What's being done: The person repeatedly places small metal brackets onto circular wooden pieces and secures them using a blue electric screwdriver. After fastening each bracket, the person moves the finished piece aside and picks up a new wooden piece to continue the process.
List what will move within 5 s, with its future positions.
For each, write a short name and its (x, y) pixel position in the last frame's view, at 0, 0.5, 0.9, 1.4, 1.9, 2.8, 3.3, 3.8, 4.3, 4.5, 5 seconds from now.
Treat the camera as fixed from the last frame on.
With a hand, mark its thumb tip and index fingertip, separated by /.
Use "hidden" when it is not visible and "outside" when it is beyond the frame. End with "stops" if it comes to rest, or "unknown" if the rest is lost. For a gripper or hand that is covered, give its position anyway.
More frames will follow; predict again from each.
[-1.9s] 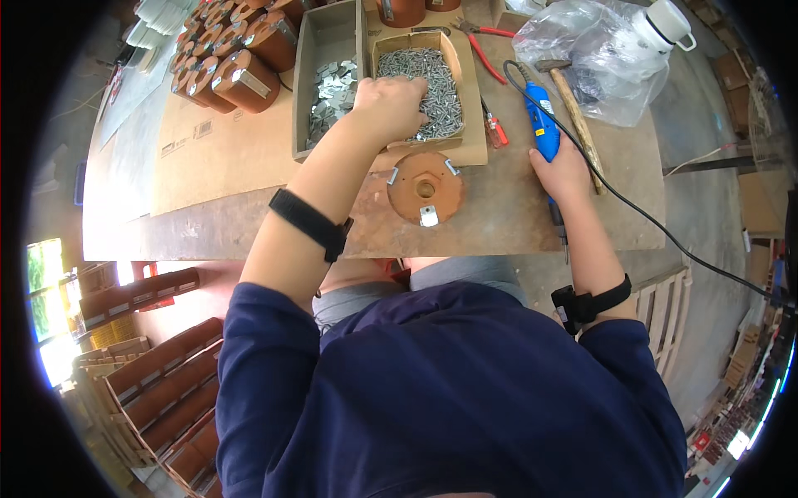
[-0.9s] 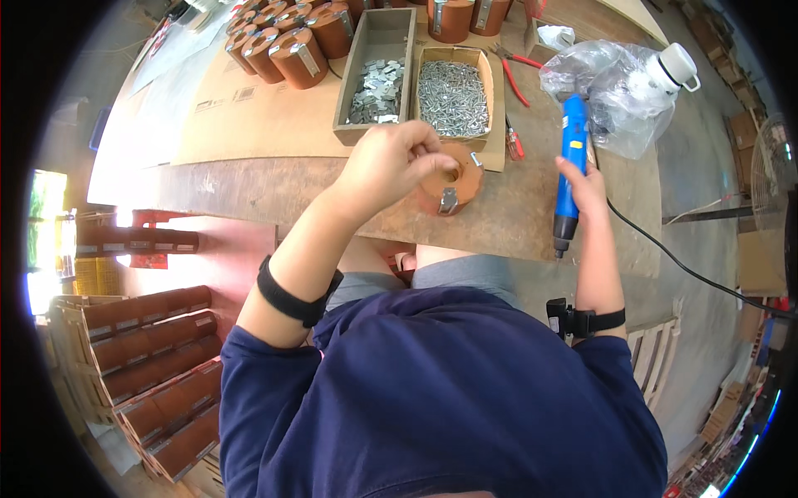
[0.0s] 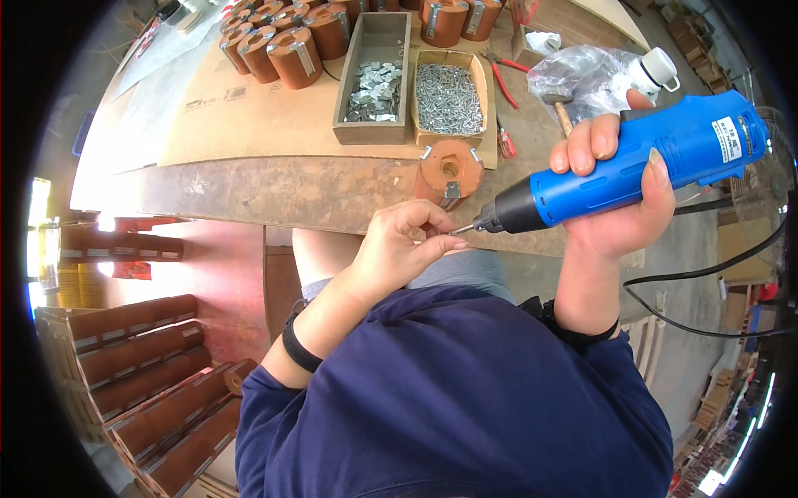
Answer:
blue electric screwdriver: (623, 166) (638, 145) (609, 102) (589, 87) (558, 65) (571, 82) (595, 159) (564, 181) stops
small metal bracket: (451, 190) (451, 190) (451, 190) (451, 190) (451, 190) (451, 190) (450, 193) (438, 179) (427, 167) (440, 163) (433, 161)
small screw: (450, 233) (460, 194) (455, 187) hidden hidden hidden hidden hidden hidden hidden hidden
left hand: (456, 243)/(444, 235) (457, 204)/(455, 192) (431, 199)/(460, 179) (449, 206)/(456, 177) (464, 208)/(456, 172) (462, 209)/(454, 175) (456, 211)/(453, 178) (433, 210)/(440, 181) (451, 217)/(443, 183) (454, 218)/(453, 185) (388, 104)/(382, 90)
right hand: (665, 170)/(625, 82) (653, 153)/(629, 63) (547, 106)/(564, 46) (504, 109)/(526, 56) (481, 99)/(501, 53) (522, 99)/(525, 50) (603, 138)/(594, 138) (566, 160)/(561, 167) stops

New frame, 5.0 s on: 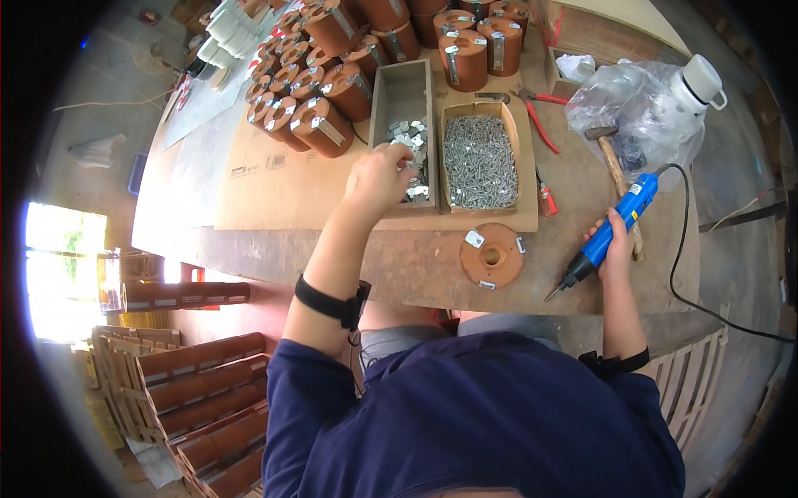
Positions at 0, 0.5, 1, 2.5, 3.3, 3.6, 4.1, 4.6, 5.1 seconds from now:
small metal bracket: hidden (410, 174) hidden (489, 275) stops
left hand: (420, 174)/(412, 159) (408, 178)/(408, 167) (481, 271)/(491, 264) (485, 289)/(484, 262) (487, 289)/(483, 268) (487, 289)/(486, 265) (499, 216)/(499, 188) (488, 188)/(484, 178) (491, 170)/(486, 164)

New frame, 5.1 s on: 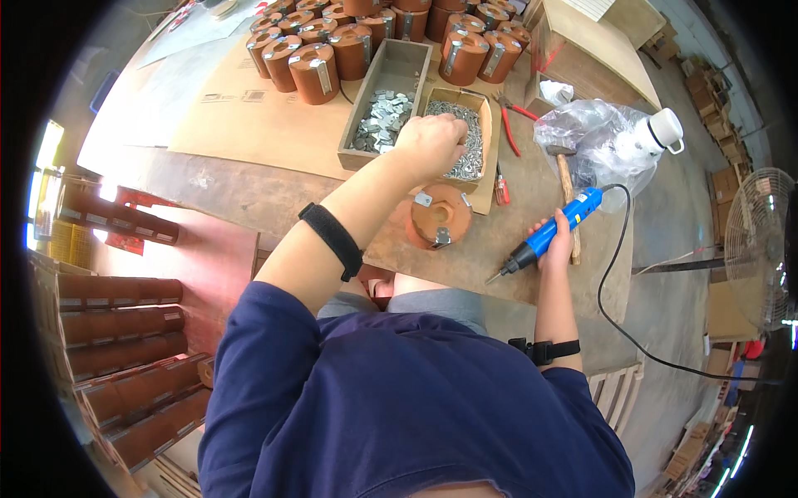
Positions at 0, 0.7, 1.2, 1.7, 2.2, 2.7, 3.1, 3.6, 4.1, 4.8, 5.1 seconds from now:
blue electric screwdriver: (552, 229) (565, 230) (619, 230) (625, 244) (626, 243) (627, 236) (627, 237) (631, 248) (620, 211) (590, 180) (580, 157)
small screw: hidden hidden (447, 261) (449, 261) (456, 255) (452, 247) (455, 253) (456, 257) (455, 237) hidden hidden
left hand: (460, 150)/(457, 143) (466, 176)/(448, 170) (452, 269)/(444, 256) (451, 267)/(444, 259) (451, 253)/(450, 256) (446, 248)/(450, 243) (448, 254)/(451, 249) (451, 257)/(454, 256) (441, 241)/(454, 228) (429, 241)/(445, 225) (450, 249)/(449, 211)
right hand: (558, 210)/(555, 216) (578, 208)/(569, 209) (658, 241)/(640, 164) (658, 264)/(649, 170) (668, 269)/(659, 171) (672, 251)/(661, 173) (669, 252)/(658, 173) (675, 276)/(668, 178) (604, 210)/(624, 139) (519, 179)/(551, 125) (510, 161)/(536, 120)

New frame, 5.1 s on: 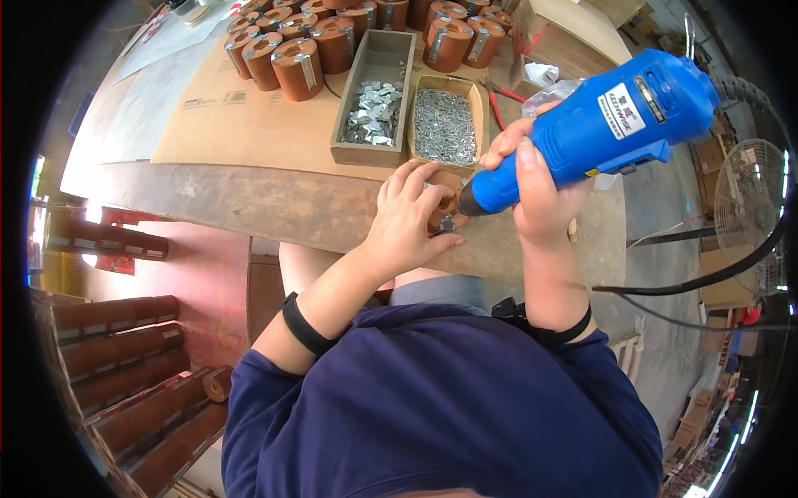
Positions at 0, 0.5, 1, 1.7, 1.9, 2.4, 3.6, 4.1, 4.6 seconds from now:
blue electric screwdriver: (583, 137) (567, 120) (569, 118) (591, 169) (583, 190) (546, 210) stops
small metal bracket: (426, 187) (426, 187) (426, 187) (426, 187) (426, 187) (438, 178) (468, 189) stops
left hand: (451, 235)/(448, 197) (452, 239)/(441, 211) (451, 239)/(441, 212) (450, 238)/(440, 211) (447, 239)/(438, 210) (419, 228)/(426, 206) (378, 123)/(376, 114) (382, 127)/(379, 123) (414, 179)/(417, 164)
right hand: (516, 144)/(538, 103) (489, 135)/(500, 127) (487, 143)/(510, 100) (601, 155)/(592, 134) (591, 170)/(582, 167) (554, 189)/(550, 194) stops

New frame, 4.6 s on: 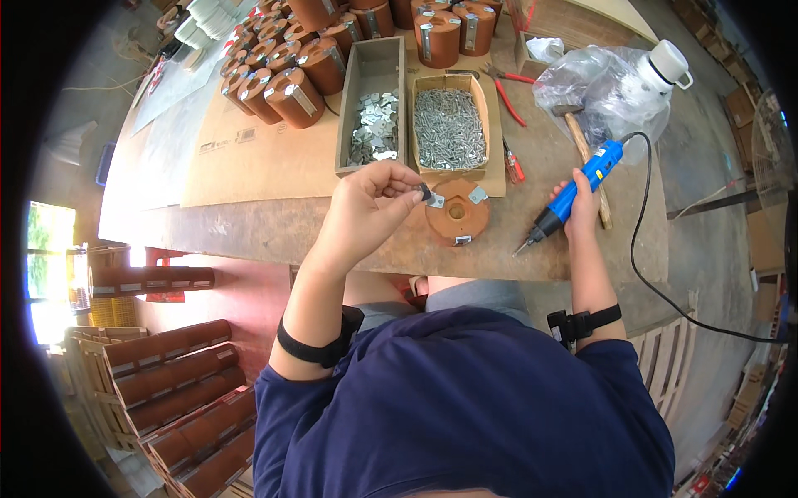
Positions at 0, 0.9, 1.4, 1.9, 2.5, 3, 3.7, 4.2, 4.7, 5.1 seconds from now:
blue electric screwdriver: (574, 194) (573, 192) (573, 193) (574, 193) (574, 194) (575, 191) (679, 220) (667, 230) (604, 141) (585, 138)
small metal bracket: (424, 192) (463, 236) stops
left hand: (416, 196)/(416, 179) (456, 248)/(458, 223) (458, 246)/(459, 225) (459, 237)/(457, 208) (452, 156)/(445, 145) (461, 140)/(456, 131) (456, 238)/(460, 227) (463, 241)/(466, 236) (450, 240)/(467, 222) (452, 246)/(464, 222)

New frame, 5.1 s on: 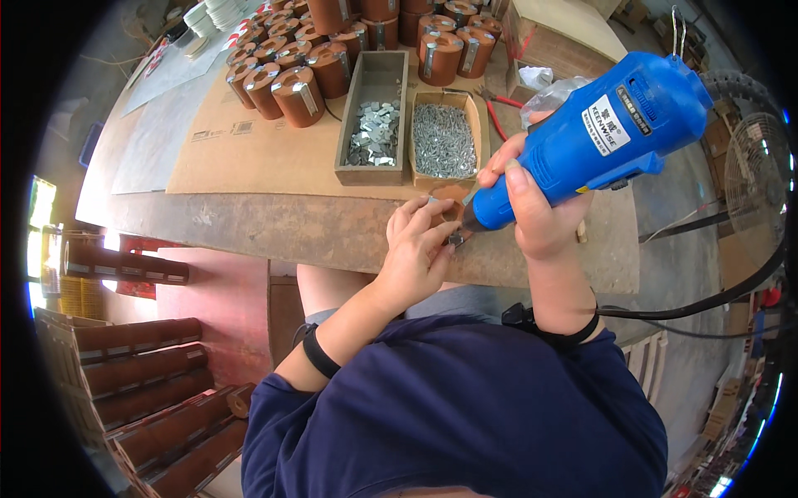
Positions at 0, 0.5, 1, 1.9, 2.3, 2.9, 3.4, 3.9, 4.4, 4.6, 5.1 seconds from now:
blue electric screwdriver: (580, 143) (574, 150) (557, 126) (547, 118) (588, 169) (557, 203) (534, 185) (538, 196) stops
brown wooden cylinder: (449, 214) (449, 214) (450, 214) (449, 214) (452, 215) (450, 215) (450, 215) (429, 226) (438, 230) stops
red-handled screwdriver: (499, 180) (499, 180) (499, 180) (499, 180) (499, 180) (499, 180) (499, 180) (497, 189) (545, 177) (497, 213) (468, 225)
small metal bracket: (432, 203) (432, 203) (432, 203) (432, 203) (432, 203) (432, 203) (435, 204) (437, 201) (449, 211) stops
small metal bracket: (455, 238) (455, 238) (455, 238) (455, 238) (455, 238) (455, 238) (452, 236) (447, 243) (442, 250) stops
left hand: (442, 248)/(456, 226) (446, 252)/(455, 227) (459, 251)/(453, 217) (459, 247)/(450, 225) (455, 252)/(450, 223) (443, 253)/(424, 197) (461, 253)/(449, 207) (415, 254)/(423, 221) (446, 264)/(439, 235) stops
right hand: (506, 166)/(534, 113) (496, 176)/(523, 124) (478, 160)/(503, 117) (489, 156)/(508, 112) (589, 151)/(586, 139) (552, 186)/(551, 193) (521, 198)/(543, 181) (498, 198)/(490, 179) (533, 175)/(544, 155) (520, 195)/(516, 189) (493, 190)/(489, 211)

